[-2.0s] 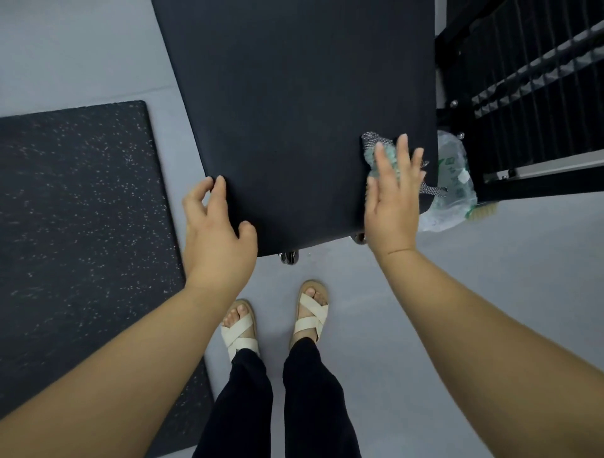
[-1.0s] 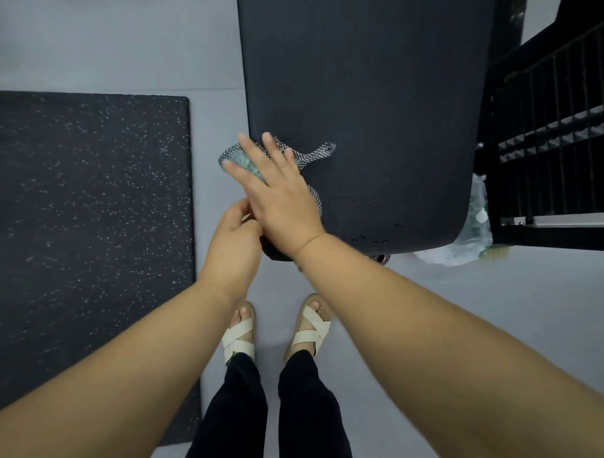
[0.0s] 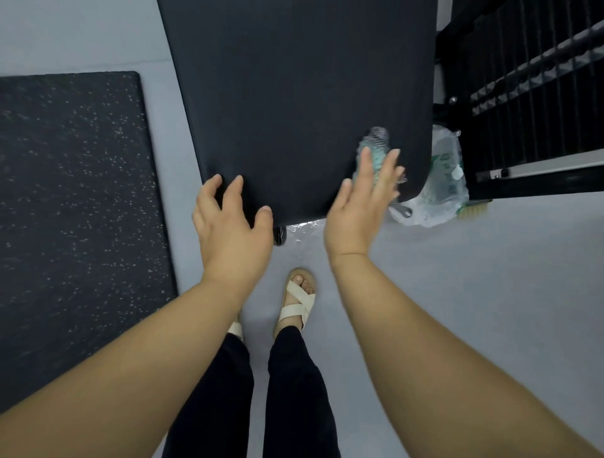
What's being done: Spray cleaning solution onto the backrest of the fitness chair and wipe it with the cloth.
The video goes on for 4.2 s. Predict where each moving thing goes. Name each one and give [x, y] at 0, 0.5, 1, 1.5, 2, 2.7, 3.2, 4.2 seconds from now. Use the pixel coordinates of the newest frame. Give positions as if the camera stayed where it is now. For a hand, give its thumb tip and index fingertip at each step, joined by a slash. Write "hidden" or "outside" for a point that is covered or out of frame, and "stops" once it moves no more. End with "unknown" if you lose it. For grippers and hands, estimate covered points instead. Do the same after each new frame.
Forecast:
teal cleaning cloth: [376, 162] [404, 168] [235, 213] [249, 199] [279, 183] [270, 174] [350, 176] [354, 152]
left hand: [260, 202]/[235, 170] [238, 201]/[229, 174] [174, 191]/[174, 169] [236, 170]/[226, 162] [248, 154]/[234, 151] [279, 154]/[276, 158] [261, 154]/[269, 151] [243, 188]/[223, 144]
right hand: [349, 181]/[364, 147] [392, 183]/[408, 149] [241, 221]/[231, 174] [271, 198]/[264, 173] [298, 153]/[310, 151] [288, 175]/[281, 155] [345, 155]/[368, 149] [350, 168]/[355, 126]

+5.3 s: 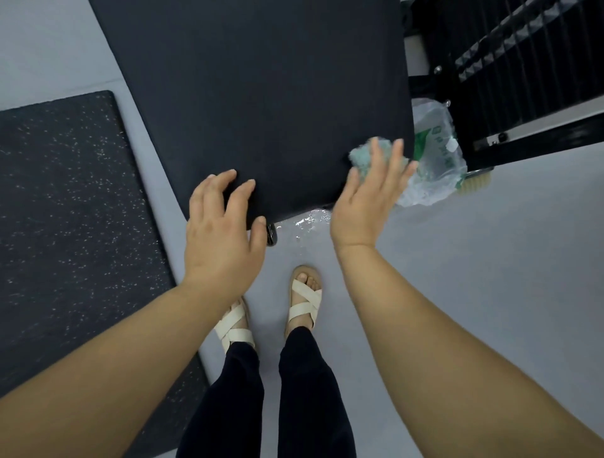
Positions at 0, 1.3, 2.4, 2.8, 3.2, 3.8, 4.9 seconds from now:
teal cleaning cloth: [374, 159] [294, 217] [394, 96] [406, 107] outside outside outside
left hand: [258, 217]/[244, 184] [239, 190]/[250, 168] [318, 104]/[317, 78] [324, 16]/outside [325, 15]/outside outside outside
right hand: [353, 171]/[371, 142] [331, 195]/[314, 192] [414, 30]/[393, 61] [413, 59]/[396, 92] outside outside outside

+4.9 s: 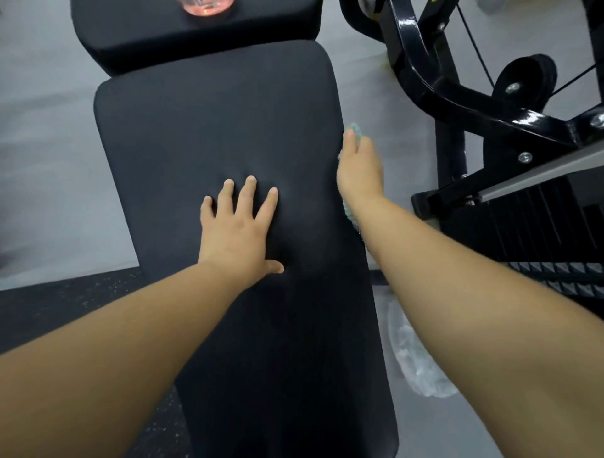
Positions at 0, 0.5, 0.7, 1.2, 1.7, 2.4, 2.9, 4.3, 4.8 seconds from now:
teal cleaning cloth: [349, 161] [351, 181] [360, 184] [335, 70] [326, 54] [248, 38] [193, 49] [136, 106] [130, 128]
left hand: [288, 260]/[273, 180] [289, 261]/[275, 181] [285, 217]/[269, 167] [261, 173]/[227, 92] [261, 171]/[227, 93] [261, 168]/[227, 90] [257, 166]/[227, 93] [52, 116]/[76, 113] [104, 135]/[97, 119]
right hand: [353, 127]/[341, 142] [360, 111]/[349, 129] [363, 162]/[350, 184] [337, 29]/[328, 56] [321, 19]/[325, 41] [241, 36]/[259, 39] [182, 40]/[197, 41] [113, 167]/[110, 163] [179, 126]/[182, 89]

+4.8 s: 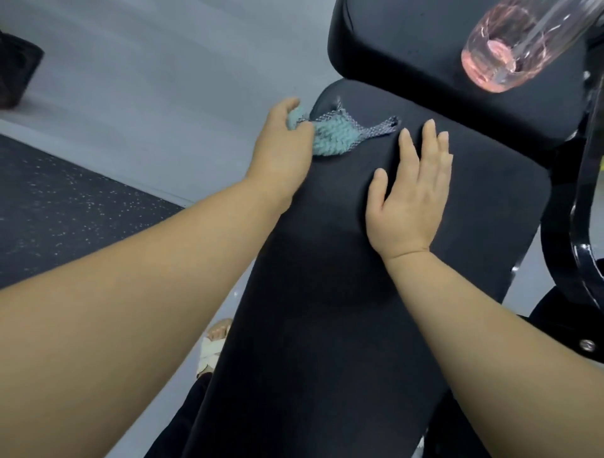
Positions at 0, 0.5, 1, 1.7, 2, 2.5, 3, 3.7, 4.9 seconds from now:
teal cleaning cloth: [328, 132] [314, 92] [299, 129] [293, 137] [255, 249] [258, 248] [264, 216] [234, 307] [214, 366]
left hand: [305, 126]/[299, 99] [336, 75]/[317, 68] [304, 122]/[299, 110] [294, 127]/[294, 129] [259, 247]/[256, 227] [262, 247]/[261, 230] [263, 212]/[269, 208] [235, 309]/[239, 283] [212, 374]/[218, 345]
right hand: [383, 168]/[406, 133] [384, 169]/[409, 133] [383, 171]/[408, 132] [380, 171]/[404, 133] [378, 170]/[403, 132] [326, 273]/[342, 231] [324, 273]/[340, 231] [324, 273]/[341, 232] [281, 385]/[305, 355]

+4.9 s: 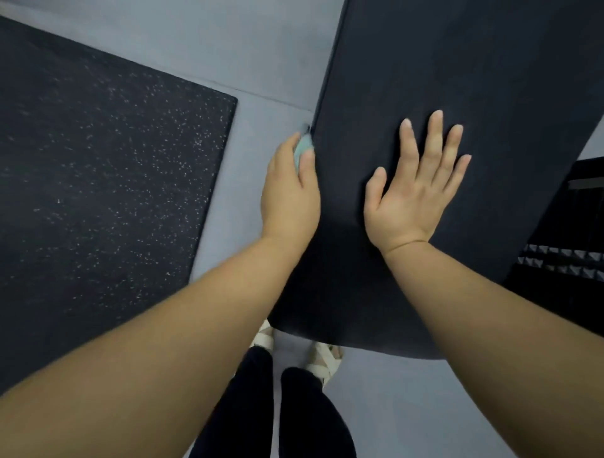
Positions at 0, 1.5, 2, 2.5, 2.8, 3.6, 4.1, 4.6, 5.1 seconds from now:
teal cleaning cloth: [303, 150] [261, 312] [273, 331] [331, 343] [405, 359] [372, 365] [353, 304] [350, 268] [419, 255]
left hand: [305, 150]/[303, 132] [266, 317]/[249, 300] [287, 329]/[297, 314] [323, 341]/[330, 340] [394, 350]/[403, 343] [375, 378]/[364, 336] [304, 327]/[304, 287] [278, 301]/[278, 256] [283, 296]/[282, 256]
right hand: [382, 165]/[410, 121] [360, 298]/[370, 260] [362, 300]/[371, 261] [422, 335]/[419, 308] [432, 338]/[422, 314] [443, 365]/[450, 346] [326, 320]/[357, 277] [335, 275]/[357, 247] [404, 257]/[436, 240]

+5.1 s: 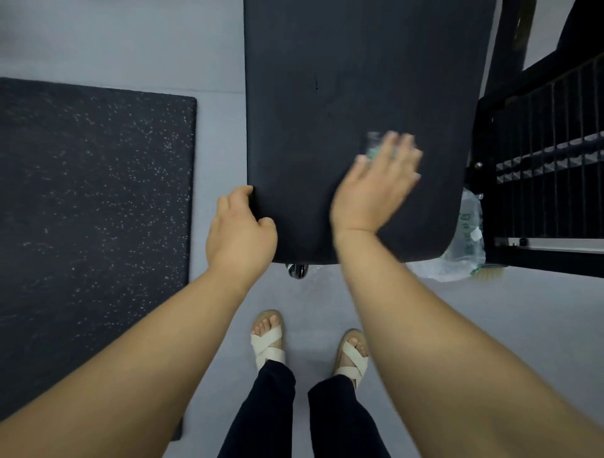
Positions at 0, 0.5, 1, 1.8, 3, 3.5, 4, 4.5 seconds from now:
teal cleaning cloth: [377, 151] [455, 122] [445, 73] [430, 1] outside outside outside outside
left hand: [258, 214]/[249, 181] [277, 157]/[259, 122] [290, 79]/[257, 67] [268, 23]/[239, 41] outside outside outside outside
right hand: [364, 155]/[390, 134] [446, 127]/[470, 107] [434, 89]/[439, 58] [403, 11]/outside outside outside outside outside

